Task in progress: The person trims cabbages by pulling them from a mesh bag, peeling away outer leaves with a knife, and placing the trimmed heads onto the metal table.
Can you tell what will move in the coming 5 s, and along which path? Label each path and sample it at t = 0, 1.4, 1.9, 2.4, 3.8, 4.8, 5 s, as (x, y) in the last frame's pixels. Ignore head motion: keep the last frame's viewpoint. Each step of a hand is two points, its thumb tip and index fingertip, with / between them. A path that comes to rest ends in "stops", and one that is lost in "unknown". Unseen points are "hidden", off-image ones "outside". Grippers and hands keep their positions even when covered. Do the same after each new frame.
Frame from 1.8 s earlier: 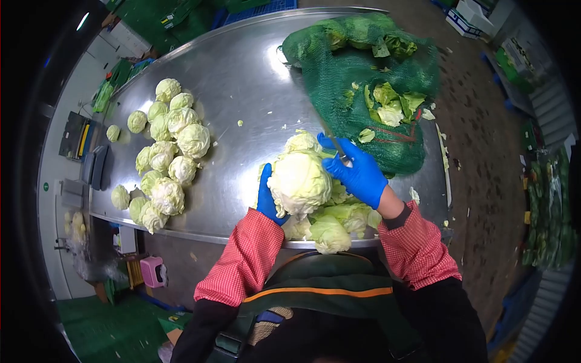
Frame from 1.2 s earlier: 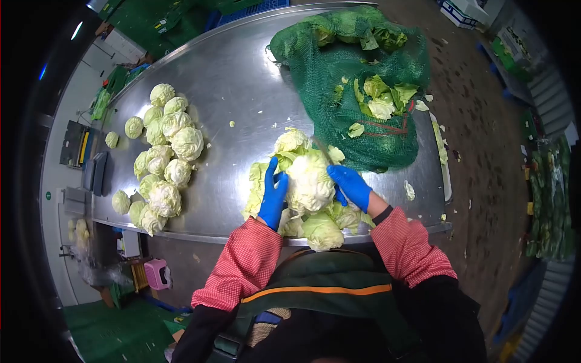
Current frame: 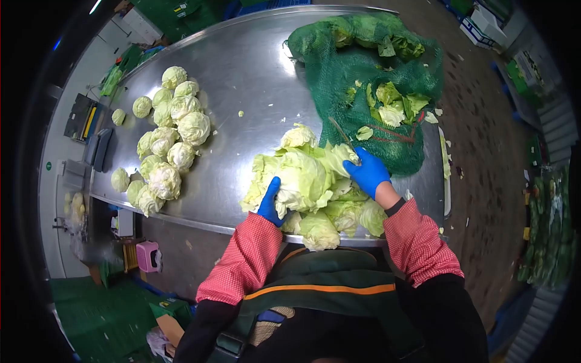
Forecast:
pale green cabbage: (300, 182) (297, 187) (259, 172) (260, 174) (201, 174) hidden hidden
curved knife: (343, 136) (305, 146) (248, 162) (247, 179) (249, 206) (378, 149) (373, 138)
left hand: (277, 177)/(292, 174) (274, 180)/(287, 166) (217, 169)/(252, 159) (219, 167)/(252, 165) (198, 170)/(181, 147) (289, 33)/(302, 40) (301, 42)/(303, 47)
right hand: (343, 163)/(351, 150) (309, 180)/(323, 150) (255, 201)/(265, 141) (264, 196)/(265, 161) (256, 225)/(261, 192) (380, 156)/(377, 141) (372, 144)/(369, 130)

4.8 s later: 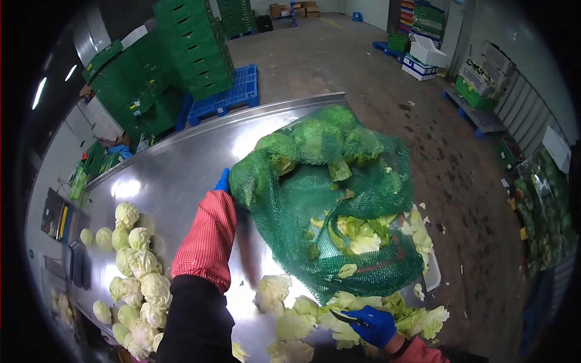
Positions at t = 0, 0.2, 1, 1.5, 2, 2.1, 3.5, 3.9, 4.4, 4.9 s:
pale green cabbage: hidden hidden (295, 274) (259, 286) (247, 277) (246, 297) (241, 337) (232, 343) (239, 345) (245, 346)
curved knife: (349, 319) (341, 310) (357, 227) (353, 246) (280, 263) (275, 268) hidden (247, 341) (253, 331) (246, 321)
green mesh bag: (327, 200) (339, 200) (294, 220) (294, 213) stops
leafy green cabbage: hidden hidden (315, 217) (319, 244) stops
left hand: (228, 166)/(244, 169) (241, 179)/(246, 181) (161, 166)/(168, 157) (148, 203)/(140, 204) (249, 294)/(229, 271) (253, 331)/(236, 310) (242, 356)/(214, 320) (217, 359)/(199, 335) outside/(208, 326) outside/(223, 328)
right hand: (352, 323)/(347, 312) (341, 315)/(335, 305) (351, 242)/(346, 247) (349, 264)/(350, 263) (281, 275)/(280, 281) (276, 281)/(276, 284) (273, 330)/(273, 325) (244, 353)/(249, 335) (250, 347)/(264, 341) (251, 355)/(249, 330)

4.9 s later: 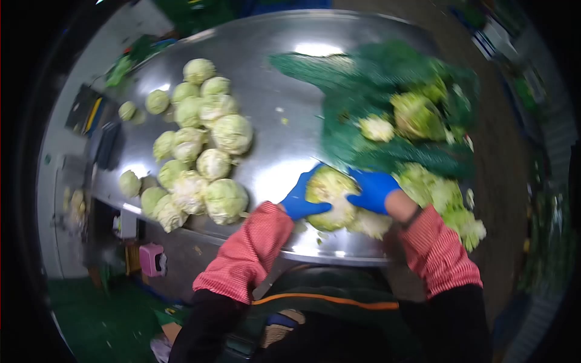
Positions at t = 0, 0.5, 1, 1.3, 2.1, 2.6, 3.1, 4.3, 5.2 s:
pale green cabbage: (330, 197) (337, 194) (334, 210) (324, 197) (324, 199) (320, 187) (332, 191) (336, 209) (338, 195)
curved knife: (352, 160) (344, 153) (371, 141) (349, 164) (354, 170) (364, 167) (351, 194) hidden (354, 186)
left hand: (331, 208)/(324, 166) (331, 206)/(316, 165) (331, 234)/(317, 187) (323, 209)/(296, 181) (321, 196)/(305, 170) (314, 201)/(292, 186) (344, 201)/(321, 166) (334, 227)/(335, 191) (352, 200)/(322, 166)
right hand: (349, 198)/(351, 171) (352, 181)/(358, 163) (369, 165)/(377, 156) (345, 194)/(364, 168) (356, 197)/(368, 178) (352, 189)/(367, 171) (369, 218)/(369, 211) (357, 172)/(364, 159) (371, 205)/(373, 202)

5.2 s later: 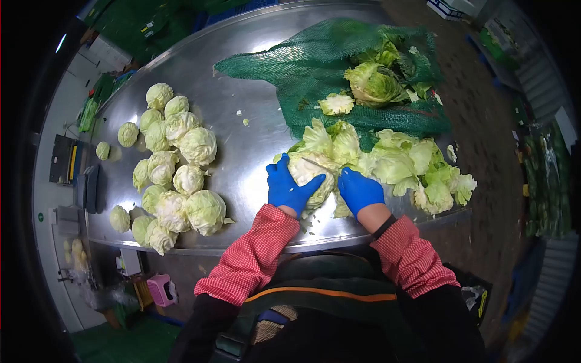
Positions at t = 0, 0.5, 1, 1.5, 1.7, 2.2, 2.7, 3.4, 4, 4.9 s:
pale green cabbage: (310, 180) (317, 185) (304, 192) (309, 183) (320, 178) (338, 163) (328, 192) (325, 201) (331, 190) (318, 195)
curved knife: (321, 167) (320, 162) (318, 157) (333, 164) (340, 166) hidden hidden (345, 181) (353, 159) hidden
left hand: (321, 180)/(284, 155) (324, 203)/(299, 155) (311, 210)/(283, 172) (310, 196)/(280, 174) (330, 192)/(303, 154) (349, 184)/(317, 146) (332, 214)/(313, 170) (306, 176)/(311, 174) (330, 172)/(318, 158) (329, 194)/(316, 158)
right hand: (343, 181)/(345, 178) (325, 164)/(337, 146) (310, 186)/(329, 165) (320, 186)/(336, 171) (342, 180)/(349, 169) (365, 176)/(365, 174) (344, 170)/(351, 162) (336, 209)/(354, 188) (356, 191)/(358, 175) (344, 177)/(346, 163)

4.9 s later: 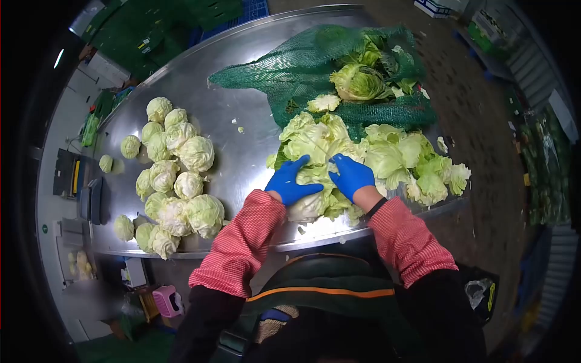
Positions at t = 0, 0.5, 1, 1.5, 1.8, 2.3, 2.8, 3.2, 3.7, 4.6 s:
pale green cabbage: (309, 191) (290, 198) (301, 181) (300, 176) (300, 177) (284, 184) (290, 184) (292, 186) (310, 178) (309, 177)
curved knife: hidden hidden (310, 159) (308, 158) (316, 148) (328, 132) (295, 158) (304, 155) (320, 176) (320, 177)
left hand: (319, 189)/(305, 157) (274, 182)/(279, 175) (316, 195)/(278, 165) (309, 179)/(278, 152) (309, 188)/(281, 152) (287, 196)/(261, 174) (293, 195)/(268, 171) (296, 204)/(272, 165) (320, 187)/(291, 155) (320, 186)/(289, 156)
right hand: (333, 173)/(334, 160) (314, 172)/(318, 164) (322, 177)/(322, 164) (329, 162)/(331, 161) (310, 153)/(319, 141) (327, 147)/(336, 138) (297, 178)/(309, 164) (311, 173)/(314, 162) (337, 193)/(338, 191) (337, 196)/(340, 195)

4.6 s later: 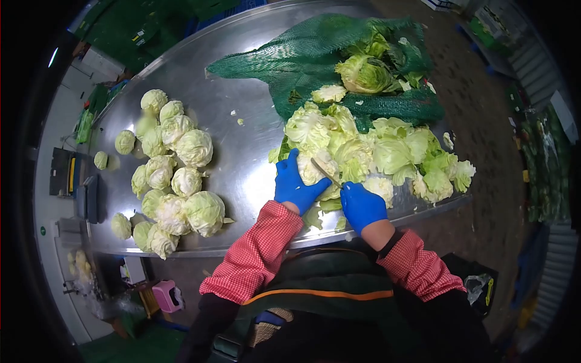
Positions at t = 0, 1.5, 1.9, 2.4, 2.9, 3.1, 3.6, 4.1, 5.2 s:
pale green cabbage: (316, 173) (326, 179) (322, 187) (286, 181) (307, 181) (301, 180) (305, 185) (273, 171) (287, 173)
curved knife: (327, 173) (350, 152) (327, 145) (324, 151) (320, 157) (329, 163) (333, 162) hidden (298, 121)
left hand: (327, 183)/(294, 150) (336, 192)/(304, 156) (331, 202)/(303, 165) (271, 186)/(270, 169) (321, 195)/(285, 166) (313, 191)/(277, 165) (318, 200)/(282, 171) (239, 175)/(273, 156) (248, 167)/(281, 155)
right hand: (345, 194)/(348, 192) (357, 169)/(362, 169) (334, 165)/(340, 149) (341, 165)/(348, 154) (323, 188)/(327, 164) (331, 188)/(331, 177) (328, 194)/(330, 179) (319, 180)/(335, 136) (300, 144)/(304, 141)

